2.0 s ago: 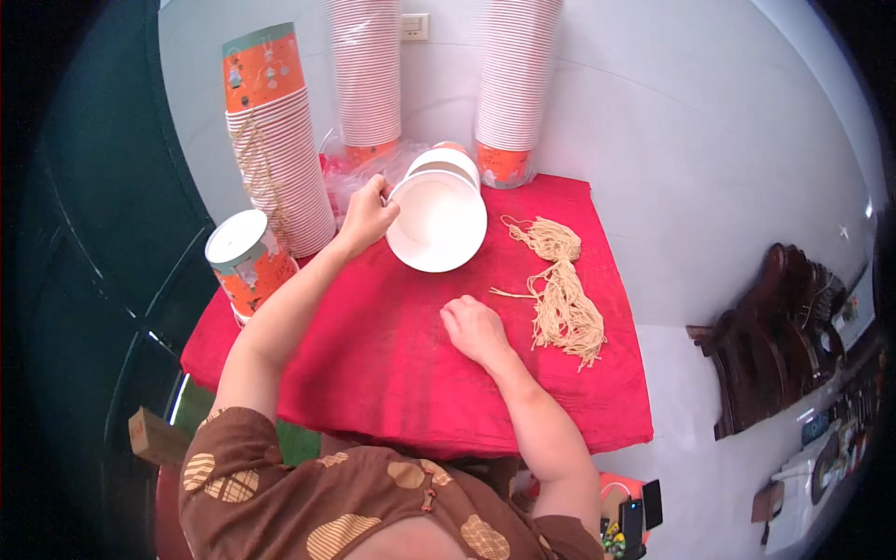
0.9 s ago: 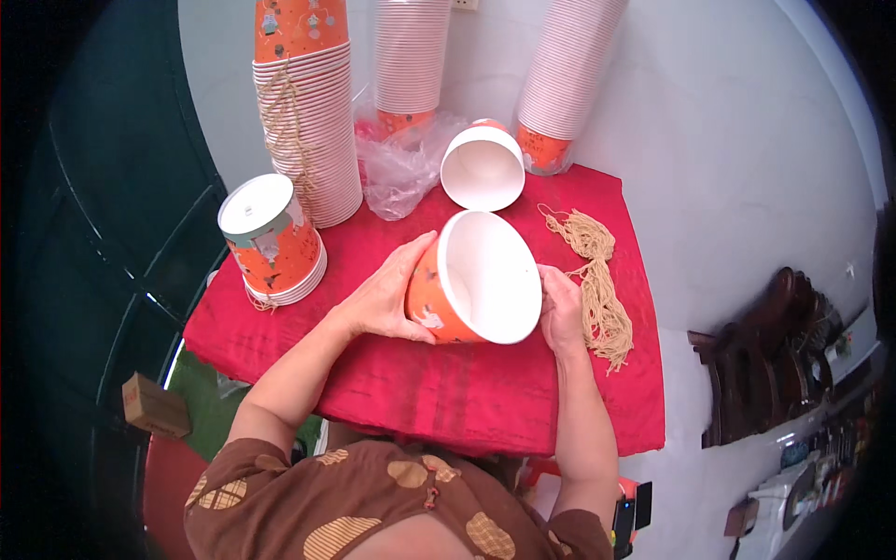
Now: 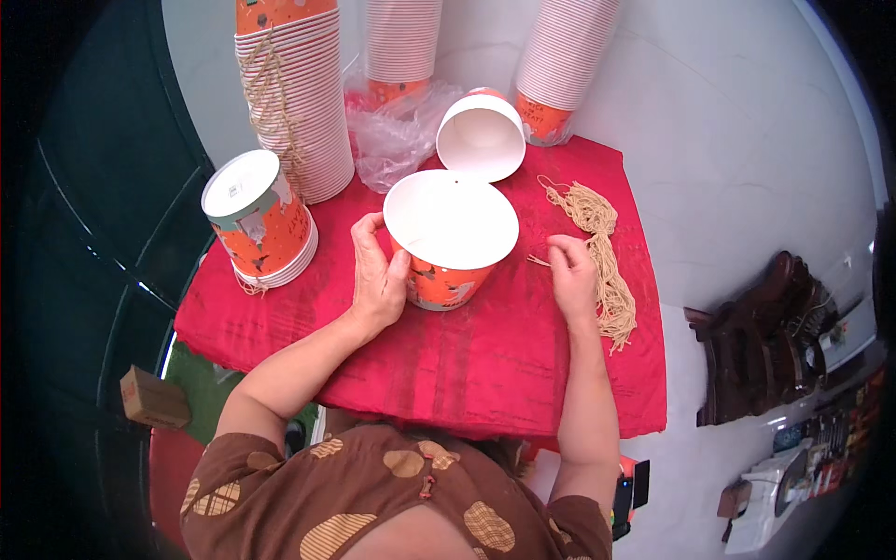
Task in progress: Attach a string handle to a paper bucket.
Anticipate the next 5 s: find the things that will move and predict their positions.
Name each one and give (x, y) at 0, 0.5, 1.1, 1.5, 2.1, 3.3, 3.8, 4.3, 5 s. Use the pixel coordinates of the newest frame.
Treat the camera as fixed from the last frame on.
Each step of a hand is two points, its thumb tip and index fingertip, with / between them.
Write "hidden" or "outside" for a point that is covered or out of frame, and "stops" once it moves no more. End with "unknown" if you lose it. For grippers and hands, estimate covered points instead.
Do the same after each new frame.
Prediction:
orange paper bucket: (448, 239) (441, 243) (430, 233) (441, 236) (434, 218) stops
strand of tan string: hidden hidden hidden hidden (550, 277) (461, 308) (458, 301) (458, 303) (468, 289)
left hand: (407, 251)/(380, 214) (386, 251)/(372, 210) (396, 246)/(377, 246) (394, 269)/(383, 241) (460, 329)/(467, 300) (455, 295)/(441, 314) (450, 296)/(444, 308) (450, 303)/(447, 308) (390, 256)/(396, 250)
right hand: (554, 251)/(553, 242) (589, 286)/(589, 288) (575, 303)/(584, 308) (581, 301)/(586, 300) (512, 319)/(512, 317) (477, 312)/(468, 318) (464, 304)/(461, 305) (464, 304)/(465, 308) (473, 294)/(476, 298)

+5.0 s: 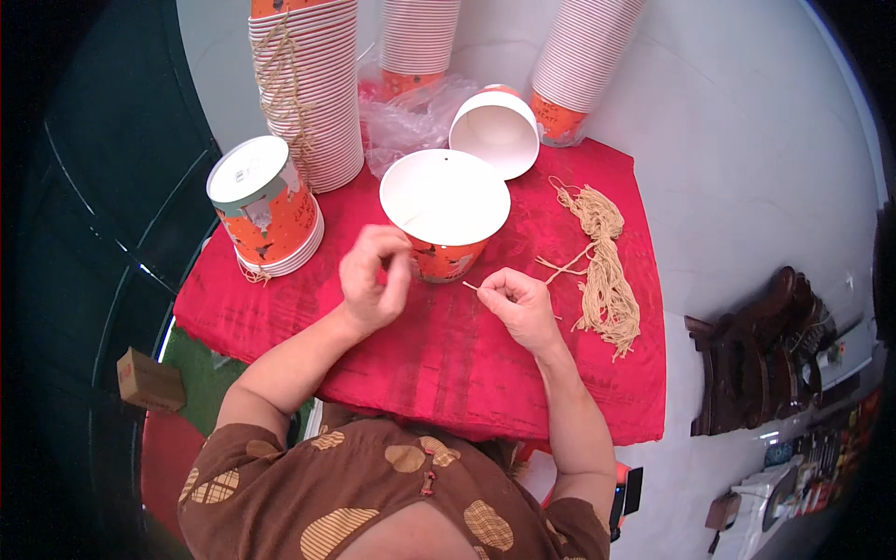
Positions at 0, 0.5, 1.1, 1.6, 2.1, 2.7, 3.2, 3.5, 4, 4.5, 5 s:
orange paper bucket: (444, 214) (447, 216) (446, 217) (449, 221) (451, 223) (453, 223) (456, 223) (459, 216) (477, 215) (456, 226) (414, 237)
strand of tan string: (475, 288) (449, 307) (480, 281) (479, 282) (478, 282) (478, 282) (480, 283) (488, 282) (498, 273) (486, 276) (459, 289)
left hand: (399, 251)/(405, 245) (393, 237)/(399, 202) (429, 259)/(418, 243) (434, 266)/(422, 248) (435, 270)/(426, 251) (435, 271)/(427, 252) (440, 275)/(431, 256) (439, 279)/(438, 264) (452, 294)/(457, 280) (448, 291)/(450, 285) (450, 291)/(446, 277)
right hand: (480, 293)/(483, 298) (455, 312)/(462, 317) (482, 289)/(487, 302) (481, 289)/(487, 300) unknown

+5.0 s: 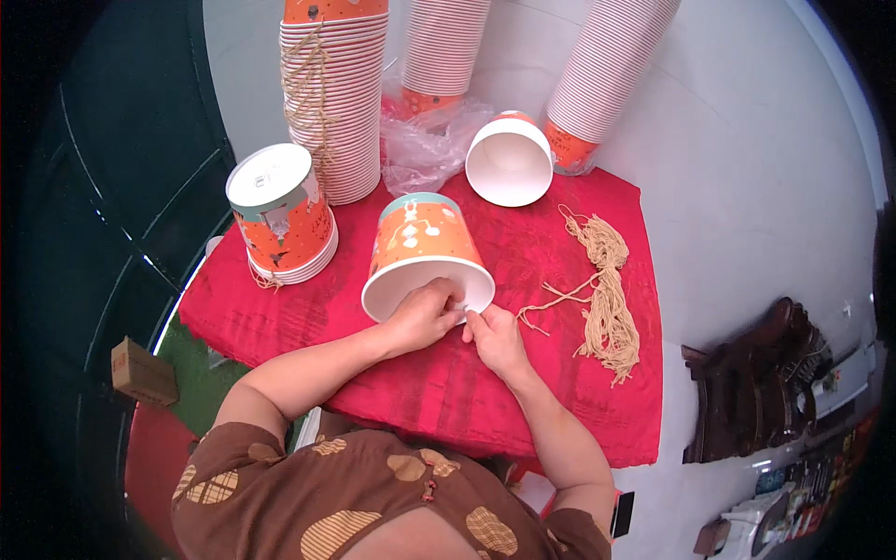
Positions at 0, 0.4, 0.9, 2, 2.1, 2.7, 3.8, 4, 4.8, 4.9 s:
strand of tan string: (466, 309) (466, 313) (478, 310) (471, 312) (468, 313) (467, 321) (461, 323) (462, 324) (433, 356) (434, 359)
left hand: (458, 311)/(455, 297) (461, 313)/(456, 308) (453, 305)/(446, 306) (459, 317)/(459, 318) stops
right hand: (469, 311)/(462, 320) (469, 312)/(465, 322) (485, 302)/(494, 312) (486, 310)/(475, 311) (483, 310)/(473, 310) (480, 331)/(471, 323) (471, 319)/(471, 322) (470, 324)/(471, 328) (430, 405)/(426, 384) (446, 383)/(450, 367)

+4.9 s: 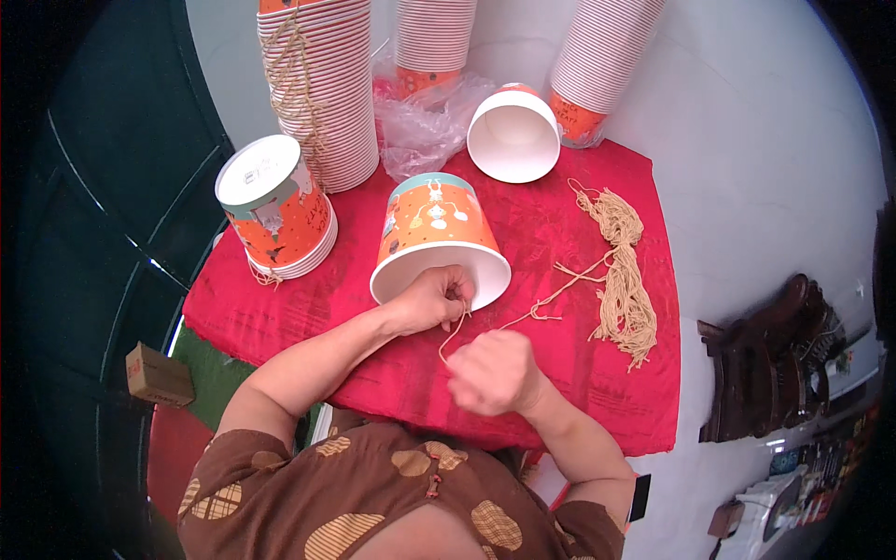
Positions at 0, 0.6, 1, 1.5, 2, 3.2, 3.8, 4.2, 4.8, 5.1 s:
left hand: (464, 310)/(467, 305) (463, 311)/(470, 303) (464, 310)/(470, 301) (463, 306)/(471, 296) (464, 300)/(464, 291) (462, 292)/(459, 290) (463, 301)/(455, 303) stops
right hand: (455, 375)/(458, 359) (482, 311)/(482, 301) (479, 312)/(480, 302) (480, 310)/(482, 301) (483, 303)/(482, 292) (483, 315)/(488, 312) (487, 317)/(488, 312) (485, 315)/(485, 309) (481, 313)/(483, 308) (481, 309)/(481, 304)

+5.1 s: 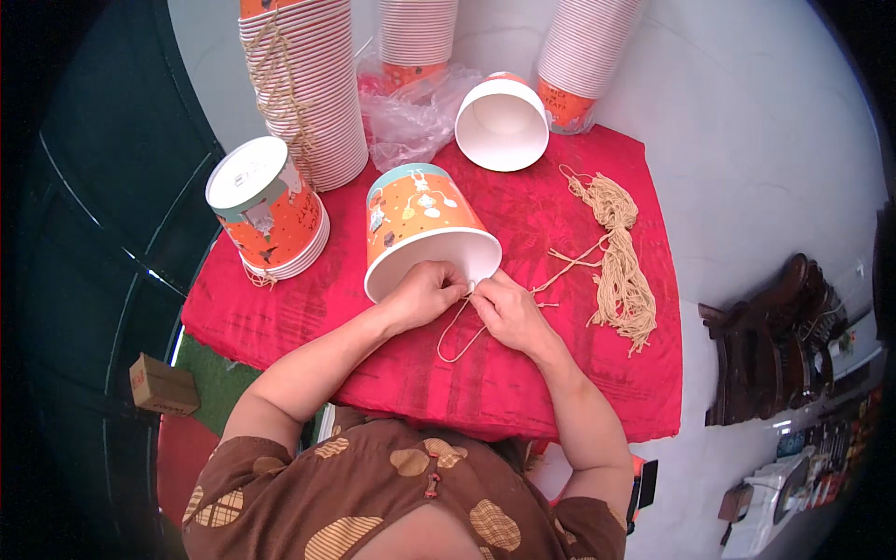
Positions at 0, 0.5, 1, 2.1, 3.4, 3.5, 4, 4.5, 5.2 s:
strand of tan string: (444, 337) (446, 339) (447, 337) (466, 330) stops
right hand: (476, 299)/(476, 294) (482, 295)/(485, 295) (493, 284)/(497, 286) (487, 299)/(492, 297) (475, 294)/(479, 287) (473, 294)/(477, 289) (466, 292)/(473, 288) stops

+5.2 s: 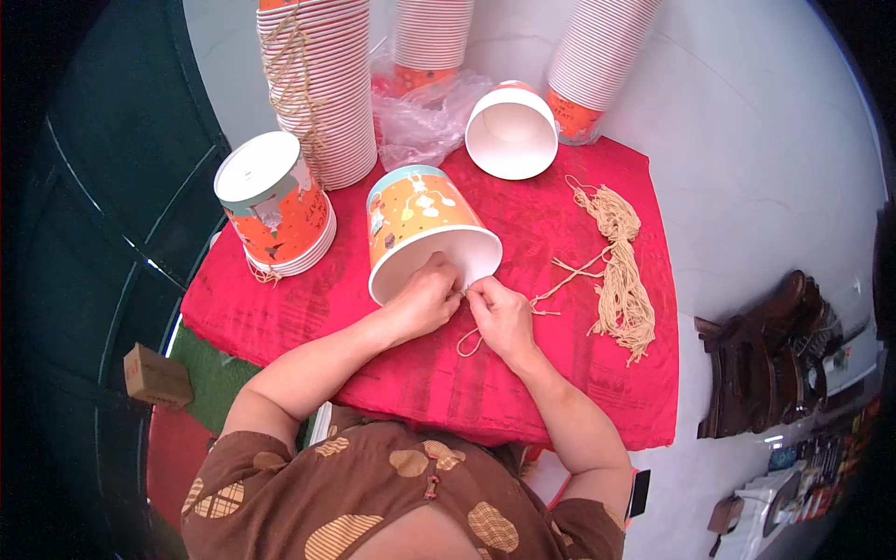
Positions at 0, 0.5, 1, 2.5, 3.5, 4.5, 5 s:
right hand: (472, 292)/(475, 292) (472, 292)/(477, 289) (467, 296)/(469, 291) (469, 293)/(469, 293) (484, 300)/(484, 301) (500, 286)/(506, 264) (478, 295)/(477, 288)

